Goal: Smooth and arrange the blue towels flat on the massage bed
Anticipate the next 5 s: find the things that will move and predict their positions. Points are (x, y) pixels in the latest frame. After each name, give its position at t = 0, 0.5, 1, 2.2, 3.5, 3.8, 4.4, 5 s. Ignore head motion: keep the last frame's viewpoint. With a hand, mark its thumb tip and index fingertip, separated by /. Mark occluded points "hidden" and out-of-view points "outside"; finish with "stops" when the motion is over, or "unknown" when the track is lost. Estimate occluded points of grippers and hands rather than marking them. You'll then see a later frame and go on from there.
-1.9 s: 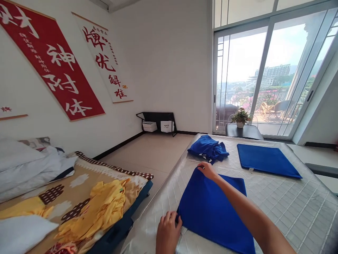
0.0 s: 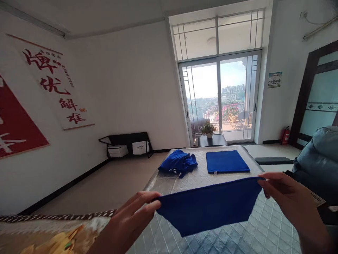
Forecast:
blue towel: (211, 207) (231, 214) (206, 215) (203, 219) (205, 209) (204, 211) (203, 214) (203, 216)
left hand: (152, 209)/(161, 207) (192, 226)/(193, 222) (173, 250)/(175, 252) (154, 232)/(156, 227) (175, 231)/(173, 237) (167, 241)/(170, 242) (165, 248)/(168, 248) (165, 245)/(169, 245)
right hand: (258, 183)/(258, 177) (223, 153)/(223, 151) (208, 219)/(207, 215) (264, 242)/(256, 226) (244, 248)/(238, 245) (245, 251)/(238, 250) (242, 253)/outside (228, 240)/(227, 220)

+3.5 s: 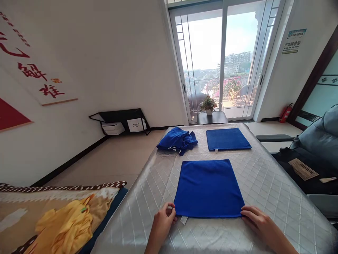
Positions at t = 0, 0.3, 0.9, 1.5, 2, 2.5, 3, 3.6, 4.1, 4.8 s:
left hand: (178, 207)/(177, 209) (172, 214)/(174, 214) (170, 218)/(173, 217) (170, 217)/(174, 215) (244, 223)/(241, 199) (214, 213)/(207, 193) (188, 211)/(177, 197) (190, 207)/(179, 193) (232, 198)/(226, 181) (190, 196)/(182, 184)
right hand: (246, 218)/(239, 216) (247, 221)/(239, 220) (244, 224)/(241, 225) (229, 211)/(228, 194) (233, 213)/(229, 196) (229, 211)/(230, 195) (229, 211)/(231, 195) (222, 188)/(226, 177) stops

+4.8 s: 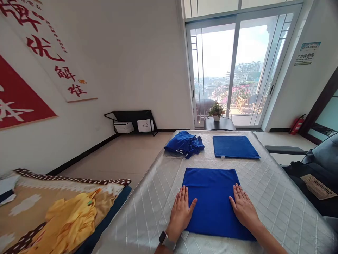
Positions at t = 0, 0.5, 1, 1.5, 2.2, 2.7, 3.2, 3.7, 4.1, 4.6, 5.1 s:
left hand: (195, 202)/(187, 188) (194, 201)/(185, 189) (238, 194)/(233, 179) (212, 187)/(206, 175) (195, 184)/(188, 174) (195, 184)/(188, 175) (220, 191)/(212, 178) (233, 182)/(227, 173) (208, 178)/(204, 169) (191, 175)/(187, 167) (193, 175)/(192, 167)
right hand: (231, 199)/(234, 188) (227, 183)/(230, 175) (232, 187)/(230, 176) (229, 184)/(231, 175) (229, 183)/(231, 174) (228, 179)/(230, 171) stops

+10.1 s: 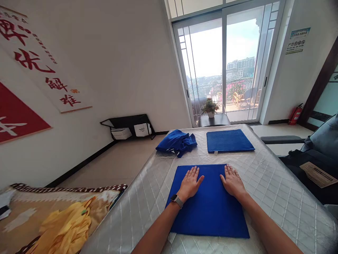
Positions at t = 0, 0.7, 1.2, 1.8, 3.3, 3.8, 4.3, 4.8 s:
left hand: (203, 178)/(200, 169) (187, 174)/(183, 167) (187, 174)/(183, 167) (187, 174)/(182, 167) (209, 176)/(205, 167) (196, 175)/(193, 167) (188, 175)/(184, 166) (188, 174)/(184, 166)

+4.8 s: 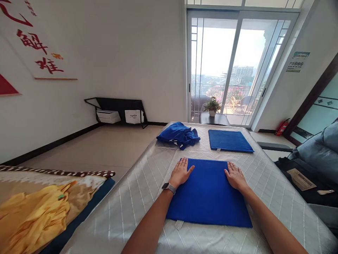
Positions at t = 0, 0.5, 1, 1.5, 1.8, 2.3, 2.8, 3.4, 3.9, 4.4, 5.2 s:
left hand: (194, 167)/(188, 159) (194, 168)/(188, 159) (194, 168)/(187, 160) (244, 194)/(239, 177) (230, 191)/(224, 176) (196, 184)/(190, 172) (192, 183)/(185, 171) (192, 184)/(185, 171) (247, 220)/(243, 196) (213, 209)/(208, 189) (187, 206)/(181, 188)
right hand: (226, 170)/(229, 163) (227, 181)/(230, 172) (228, 182)/(232, 173) (233, 187)/(230, 174) (229, 183)/(231, 173) (229, 182)/(231, 173) (228, 182)/(231, 172) (231, 199)/(235, 187) (234, 205)/(233, 190) (233, 203)/(234, 188) (233, 213)/(236, 196)

